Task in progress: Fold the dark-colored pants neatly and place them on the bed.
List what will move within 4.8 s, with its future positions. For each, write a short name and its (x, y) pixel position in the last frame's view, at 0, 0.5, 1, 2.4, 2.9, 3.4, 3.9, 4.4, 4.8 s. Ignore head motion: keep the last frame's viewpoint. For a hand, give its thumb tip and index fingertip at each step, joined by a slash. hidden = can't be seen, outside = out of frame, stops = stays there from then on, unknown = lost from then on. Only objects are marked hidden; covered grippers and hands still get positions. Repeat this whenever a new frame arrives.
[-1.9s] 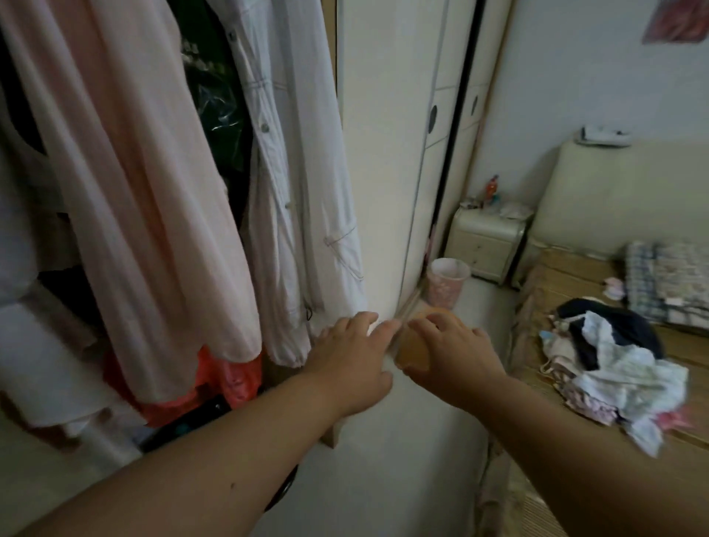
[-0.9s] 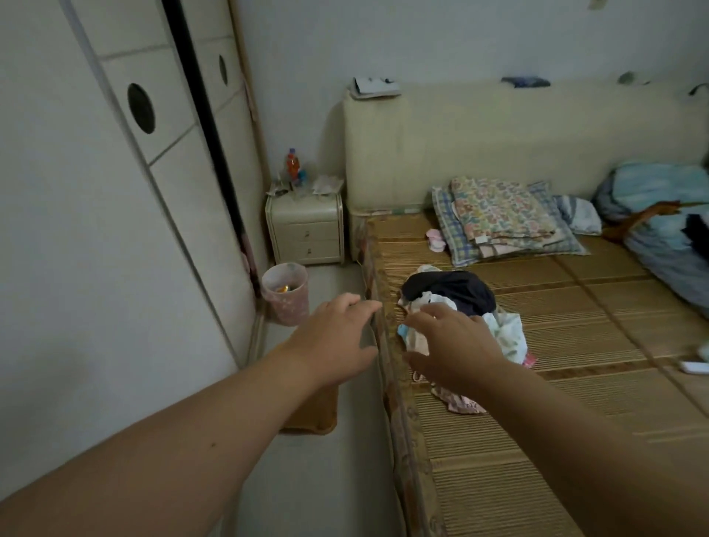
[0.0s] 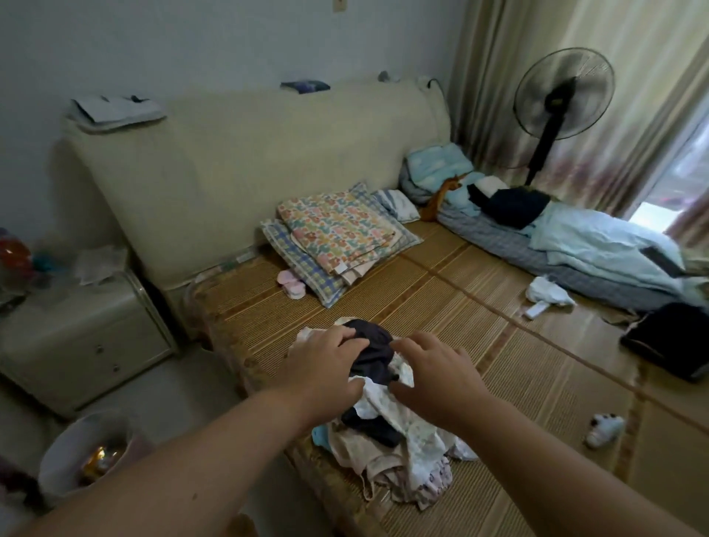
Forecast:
dark dotted pants: (372, 352) (372, 352) (372, 352) (372, 352) (372, 352) (372, 352) (349, 356) (374, 369) (397, 392)
white floral top: hidden hidden hidden (333, 316) (333, 316) (333, 316) (319, 328) (346, 347) (366, 369)
white floral pants: (412, 432) (412, 432) (412, 432) (412, 432) (412, 432) (412, 432) (402, 402) (418, 414) (438, 440)
pile of mixed clothes: (388, 437) (388, 437) (388, 437) (388, 437) (388, 437) (388, 437) (356, 398) (376, 409) (394, 431)
left hand: (366, 369)/(366, 329) (402, 302)/(407, 275) (435, 278)/(451, 255) (404, 358)/(419, 340) (372, 382)/(389, 362) (312, 430)/(333, 411) (325, 417)/(339, 380) (346, 421)/(367, 397) (366, 447)/(390, 425)
right hand: (384, 380)/(387, 335) (428, 313)/(433, 284) (446, 288)/(461, 263) (403, 357)/(419, 343) (372, 377)/(389, 361) (316, 421)/(335, 399) (326, 439)/(362, 415) (365, 440)/(379, 425) (395, 471)/(410, 454)

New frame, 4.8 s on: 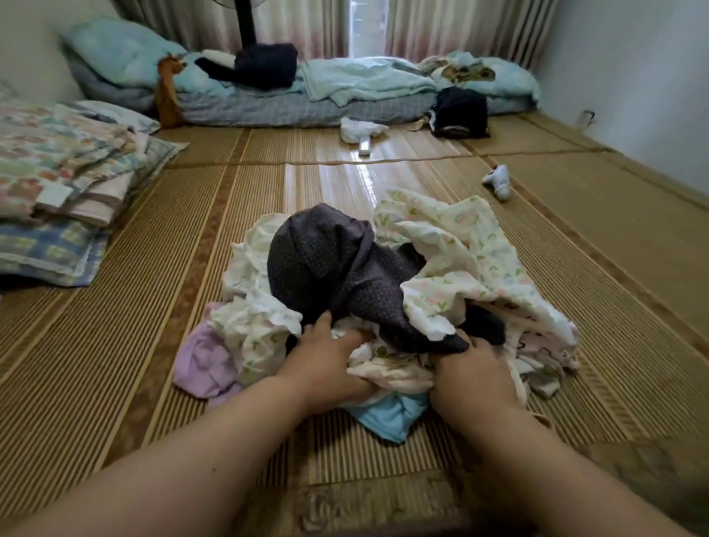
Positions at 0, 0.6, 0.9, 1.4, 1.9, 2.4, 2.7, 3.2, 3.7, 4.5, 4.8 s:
dark dotted pants: (343, 268) (479, 273) (469, 263) (446, 263) (464, 220) (212, 351) (210, 416) (184, 330) (104, 202) (117, 242) (116, 192)
white floral top: (253, 310) (374, 303) (414, 320) stops
white floral pants: (465, 257) (601, 259) (510, 223) stops
pile of mixed clothes: (377, 332) (501, 338) (421, 313) stops
left hand: (377, 385)/(367, 329) (503, 410)/(499, 341) (474, 374)/(473, 323) (344, 402)/(341, 342) (339, 286)/(327, 241) (112, 231)/(145, 238) (119, 293)/(136, 293) (79, 79)/(104, 43) outside outside outside
right hand: (439, 369)/(429, 331) (576, 398)/(562, 358) (506, 353)/(535, 317) (431, 270)/(462, 227) (456, 89)/(434, 100) (240, 276)/(215, 300) (131, 313)/(179, 257) (177, 109)/(170, 109) outside unknown

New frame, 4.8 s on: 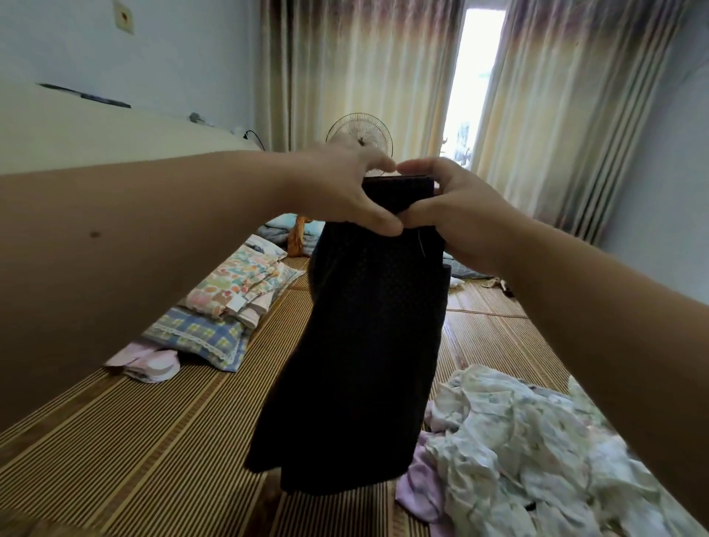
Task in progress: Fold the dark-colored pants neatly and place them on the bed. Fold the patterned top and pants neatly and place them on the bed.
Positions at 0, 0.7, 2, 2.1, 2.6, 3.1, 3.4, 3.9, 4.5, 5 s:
dark dotted pants: (360, 338) (332, 411) (250, 460) (255, 464) (237, 465) (227, 471) (224, 452) (200, 459) (230, 420) (251, 361)
left hand: (400, 230)/(394, 180) (252, 277)/(251, 288) (190, 439)/(185, 447) (197, 440)/(194, 446) (198, 442)/(191, 449) (213, 444)/(205, 449) (251, 445)/(242, 447) (240, 424)/(232, 405) (244, 482)/(267, 430) (240, 401)/(259, 370)
right hand: (397, 225)/(391, 176) (371, 362)/(357, 353) (401, 419)/(401, 401) (372, 410)/(373, 390) (263, 511)/(292, 462) (346, 468)/(354, 470) (301, 412)/(313, 410) (286, 428)/(264, 420) (273, 464)/(279, 418) (273, 390)/(291, 358)

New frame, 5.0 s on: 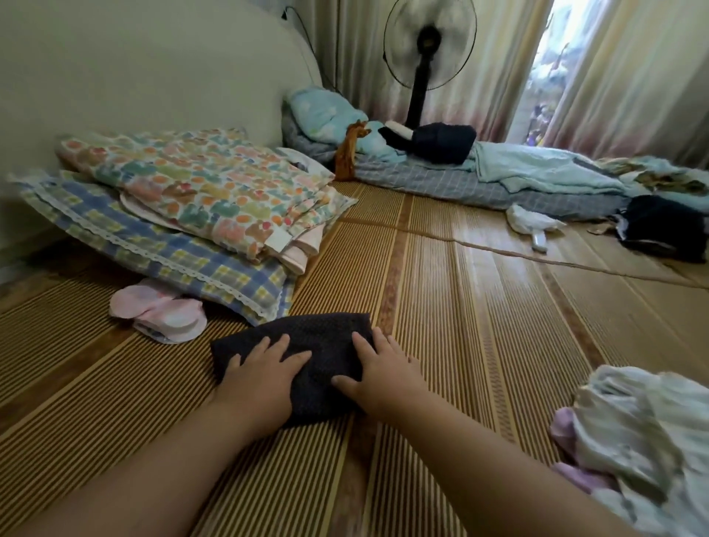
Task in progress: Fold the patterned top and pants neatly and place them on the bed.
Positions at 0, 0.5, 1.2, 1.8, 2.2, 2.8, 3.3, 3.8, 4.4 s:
dark dotted pants: (310, 363) (294, 342) stops
white floral top: (654, 471) (654, 471) (658, 526) (547, 499) (459, 462) outside (537, 511) (399, 395) (506, 488)
left hand: (286, 386)/(310, 341) outside/(665, 474) outside outside (364, 260)/(543, 230) (560, 365)/(686, 360) outside/(584, 392) (359, 226)/(375, 243) (385, 116)/(382, 201)
right hand: (332, 373)/(354, 326) (671, 526)/(676, 433) outside outside outside (583, 519)/(576, 166) outside outside outside

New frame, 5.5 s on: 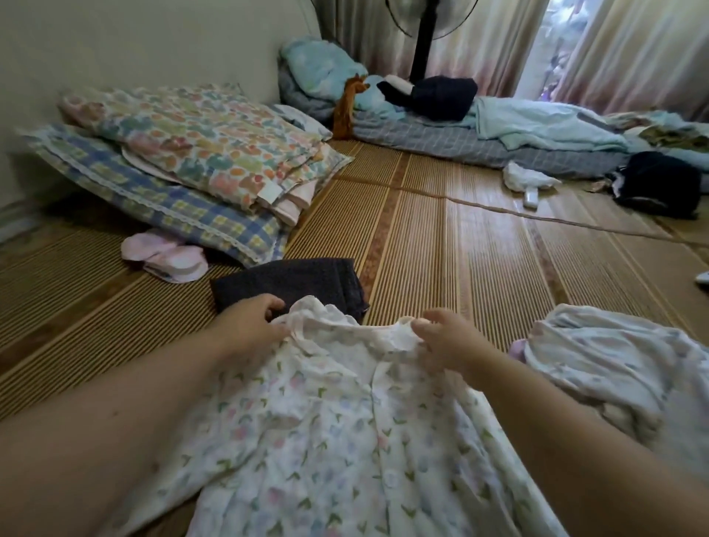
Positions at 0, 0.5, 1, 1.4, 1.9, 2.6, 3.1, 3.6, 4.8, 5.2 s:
white floral top: (354, 443) (355, 490) (355, 509) (329, 493) (359, 475) (353, 431) (365, 413) (351, 432) (379, 452) (376, 455)
left hand: (296, 321)/(283, 301) (176, 430)/(165, 421) (123, 389)/(113, 392) (177, 344)/(185, 339) (365, 354)/(365, 346) (285, 304)/(281, 311) (262, 315)/(261, 316) (239, 400)/(264, 397) outside/(342, 501) (292, 536)/(328, 519)
right hand: (408, 320)/(417, 317) outside (594, 370)/(594, 370) (367, 401)/(375, 395) (417, 396)/(405, 396) (431, 335)/(432, 342) (490, 337)/(499, 343) (453, 438)/(440, 424) outside outside

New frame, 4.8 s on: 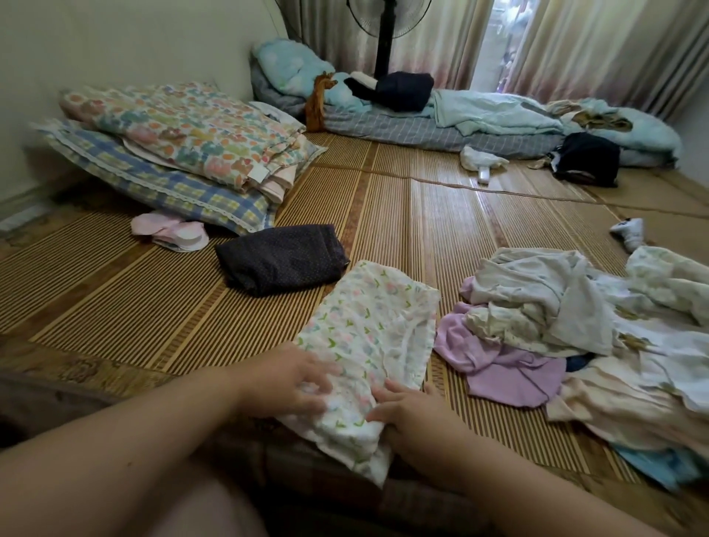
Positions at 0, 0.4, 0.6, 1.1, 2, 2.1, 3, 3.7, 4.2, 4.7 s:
white floral top: (363, 349) (362, 350) (362, 349) (347, 339) (348, 293) (332, 258) (300, 242) stops
white floral pants: (672, 279) (672, 279) (672, 279) (672, 279) (672, 279) (672, 279) (672, 279) (672, 279) outside (619, 325)
left hand: (329, 408)/(339, 382) (305, 403)/(329, 395) (313, 381)/(308, 390) (333, 288)/(334, 301) (300, 292)/(310, 274) (288, 245)/(293, 238) (280, 223)/(245, 194) (588, 368)/(586, 325) (626, 333)/(606, 314) (503, 320)/(518, 313)
right hand: (372, 424)/(353, 412) (357, 456)/(338, 413) (359, 445)/(348, 406) (386, 323)/(380, 328) (374, 266)/(371, 263) (359, 224)/(353, 227) (319, 224)/(333, 196) (679, 352)/outside outside (487, 342)/(476, 329)

